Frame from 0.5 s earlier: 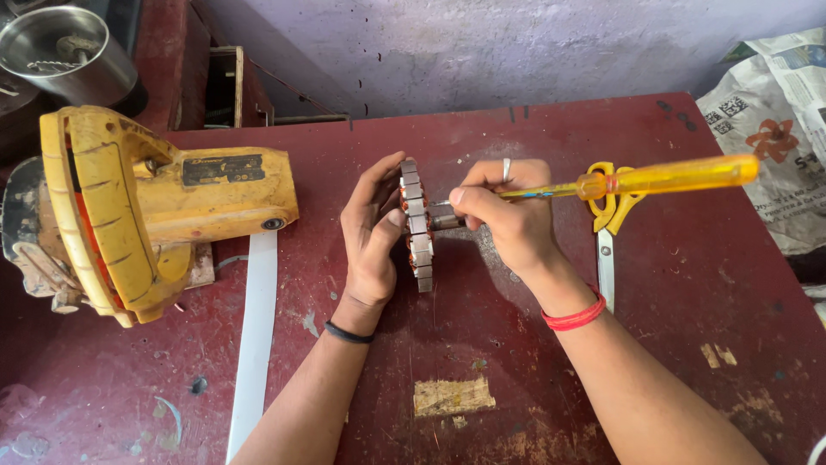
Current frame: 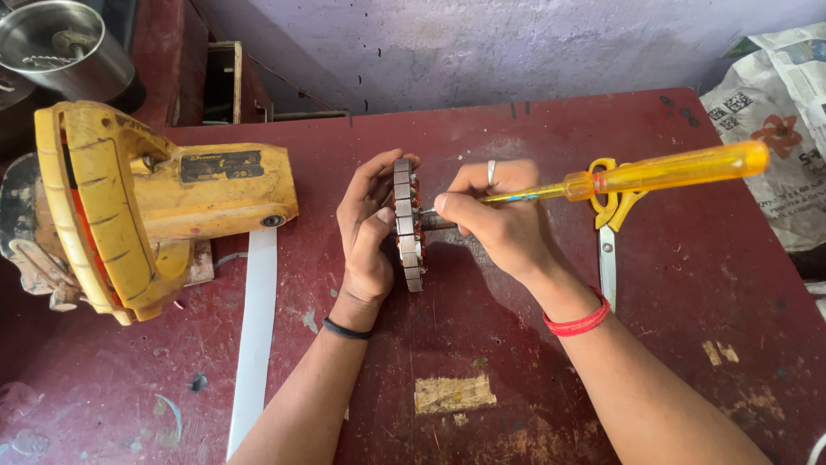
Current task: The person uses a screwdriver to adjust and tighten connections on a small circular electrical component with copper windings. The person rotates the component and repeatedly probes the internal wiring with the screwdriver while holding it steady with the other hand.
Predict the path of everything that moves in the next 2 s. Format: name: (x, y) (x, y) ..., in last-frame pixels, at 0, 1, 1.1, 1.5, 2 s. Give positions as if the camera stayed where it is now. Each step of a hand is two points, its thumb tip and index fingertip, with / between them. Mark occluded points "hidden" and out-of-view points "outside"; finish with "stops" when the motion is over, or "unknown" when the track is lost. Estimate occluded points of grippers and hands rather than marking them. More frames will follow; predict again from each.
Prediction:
yellow-handled screwdriver: (600, 183) (591, 159) (591, 172) (592, 171) (584, 183)
left hand: (387, 218)/(395, 151) (407, 233)/(409, 167) (395, 239)/(406, 160) (385, 223)/(399, 157) (393, 225)/(407, 160)
right hand: (443, 201)/(448, 219) (446, 220)/(462, 234) (441, 224)/(453, 236) (438, 203)/(447, 217) (428, 215)/(448, 232)

